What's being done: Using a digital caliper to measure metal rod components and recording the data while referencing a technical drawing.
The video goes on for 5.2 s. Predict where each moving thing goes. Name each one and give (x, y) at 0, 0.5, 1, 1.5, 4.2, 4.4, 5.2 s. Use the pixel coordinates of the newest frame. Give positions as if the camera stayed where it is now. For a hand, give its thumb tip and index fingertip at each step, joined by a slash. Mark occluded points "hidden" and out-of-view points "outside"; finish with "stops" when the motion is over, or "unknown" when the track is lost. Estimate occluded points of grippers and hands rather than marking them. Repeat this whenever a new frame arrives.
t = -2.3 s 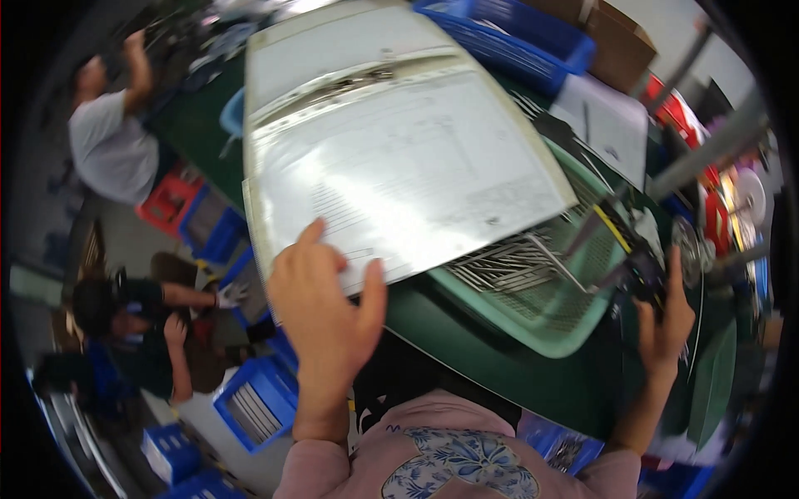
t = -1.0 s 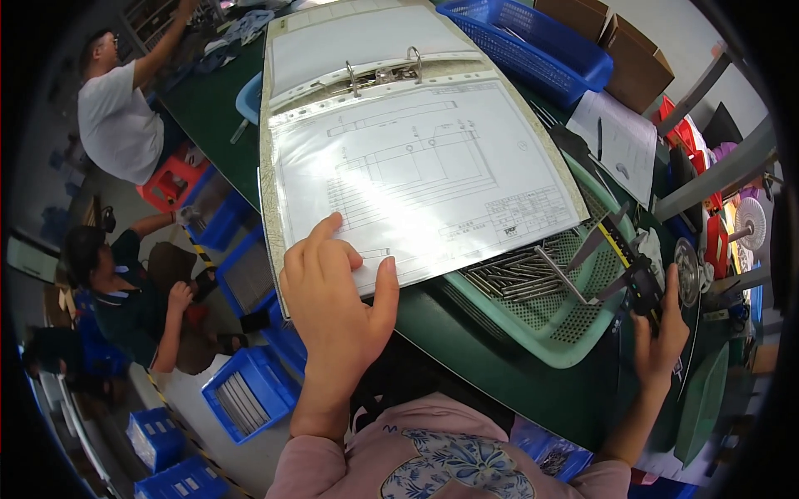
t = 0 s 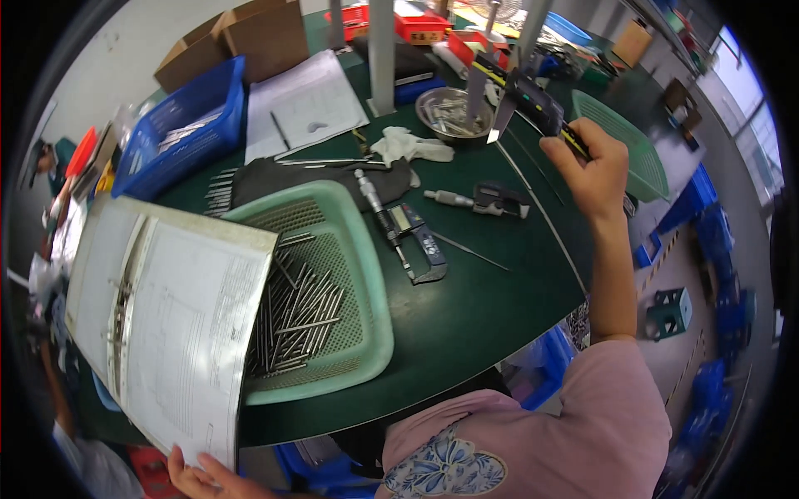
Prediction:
digital caliper: (537, 105) (544, 114) (344, 89) (342, 87) (335, 97) stops
left hand: (190, 459)/(188, 459) outside outside outside (203, 485)/(226, 494) (204, 482)/(215, 484) (245, 471)/(232, 436)
right hand: (542, 143)/(564, 142) (548, 132)/(566, 141) (356, 102)/(376, 112) (347, 100)/(350, 94) unknown

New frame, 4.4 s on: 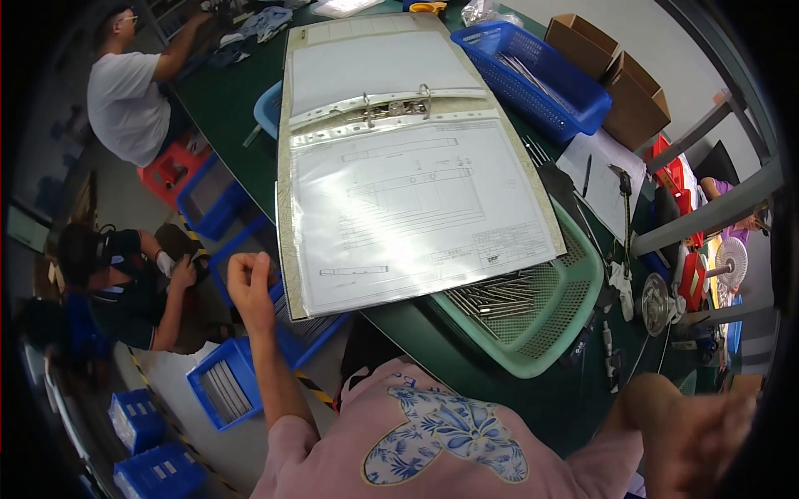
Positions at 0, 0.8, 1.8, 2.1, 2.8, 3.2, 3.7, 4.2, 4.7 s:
open ring binder with technical drawing: (406, 156) (411, 159) (407, 194) (414, 194) (393, 196) (389, 193) (399, 185) stops
metal rod: hidden hidden hidden hidden hidden hidden (566, 250) (510, 296) (501, 296)
left hand: (256, 255)/(260, 266) (329, 304)/(336, 266) (318, 343)/(323, 299) (324, 343)/(329, 303) (308, 343)/(304, 296) (273, 327)/(278, 281) (232, 300)/(218, 258) (456, 306)/(461, 283) (455, 296)/(455, 283)

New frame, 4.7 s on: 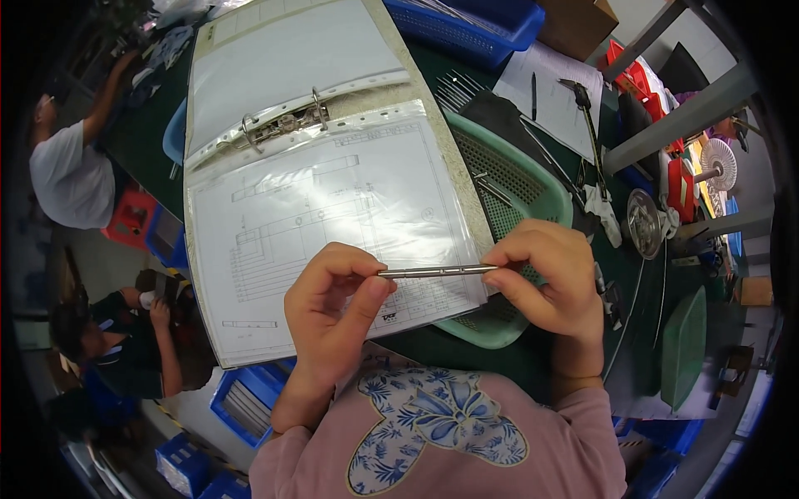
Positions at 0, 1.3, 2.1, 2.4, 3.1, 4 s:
metal rod: (437, 271) (434, 285) (430, 284) (458, 280) (386, 365) (312, 358)
left hand: (383, 284)/(378, 270) (385, 303)/(378, 283) (390, 304)/(375, 275) (436, 299)/(425, 274) (400, 364)/(383, 355) (323, 362)/(298, 345)
right hand: (493, 274)/(503, 260) (492, 280)/(508, 273) (486, 282)/(502, 272) (493, 284)/(511, 274) (449, 308)/(490, 306) (423, 289)/(452, 296)

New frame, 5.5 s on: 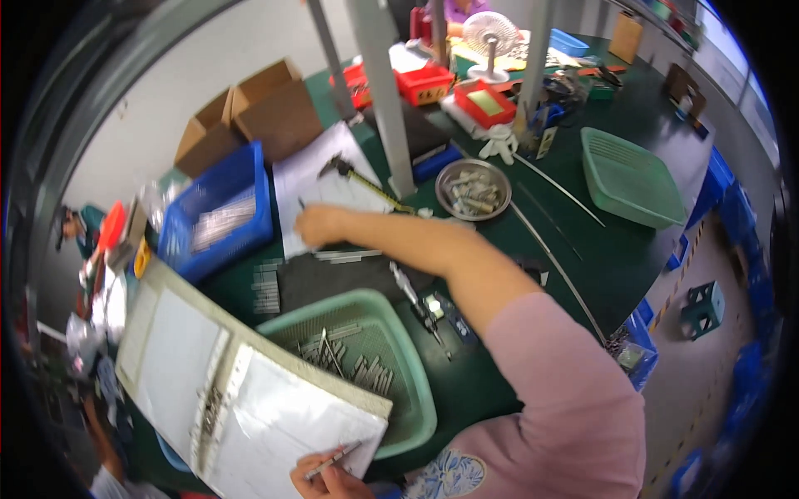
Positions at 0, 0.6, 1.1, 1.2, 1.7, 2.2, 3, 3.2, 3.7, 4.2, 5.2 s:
metal rod: (332, 460) (325, 454) (326, 463) (329, 464) (329, 456) (332, 438) (331, 438) (329, 438) (329, 441) (328, 438) (332, 448)
black pen: (303, 207) (461, 65) hidden hidden hidden hidden hidden hidden hidden hidden hidden
left hand: (322, 466)/(317, 465) (305, 466)/(305, 463) (315, 470)/(312, 474) (316, 470)/(313, 472) (322, 461)/(313, 463) (330, 443)/(319, 440) (328, 441)/(316, 440) (328, 442)/(318, 441) (327, 446)/(317, 443) (325, 442)/(316, 438) (330, 452)/(320, 454)
right hand: (311, 241)/(313, 238) (452, 78)/(459, 77) (491, 105)/(496, 101) (495, 106)/(498, 102) (477, 108)/(478, 106) (356, 157)/(355, 154) (394, 130)/(391, 129) (420, 115)/(417, 113) (441, 91)/(438, 90) (412, 56)/(409, 56) (511, 205)/(513, 196)

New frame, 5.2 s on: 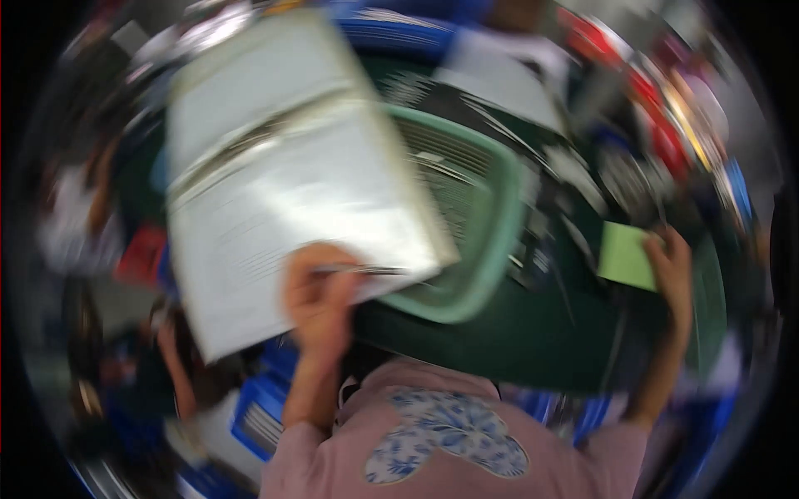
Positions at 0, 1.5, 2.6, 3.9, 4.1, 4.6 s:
metal rod: (360, 269) (498, 401) (502, 400) hidden hidden (495, 399)
green sticky note: (629, 256) (506, 334) stops
left hand: (352, 273)/(341, 266) (494, 403)/(499, 393) (496, 403)/(501, 392) unknown
right hand: (649, 234)/(651, 232) (509, 330)/(530, 336) (520, 325)/(540, 332) (527, 329)/(547, 339) stops

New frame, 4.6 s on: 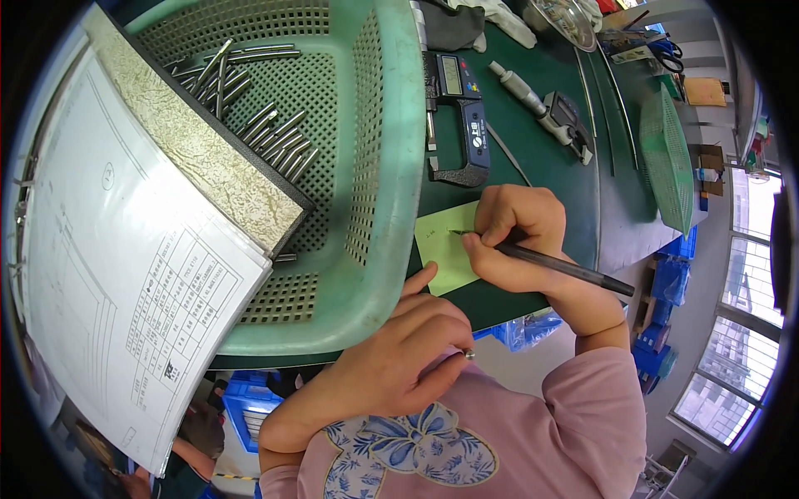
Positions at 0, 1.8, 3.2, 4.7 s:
black pen: (549, 262) (552, 262) (567, 222) hidden
green sticky note: (447, 247) (448, 247) (475, 240) (466, 251)
left hand: (462, 355)/(463, 345) (459, 355)/(462, 343) (485, 330)/(477, 318) (489, 325)/(479, 313)
right hand: (471, 235)/(505, 240) (473, 237)/(504, 242) (493, 199)/(522, 198) unknown

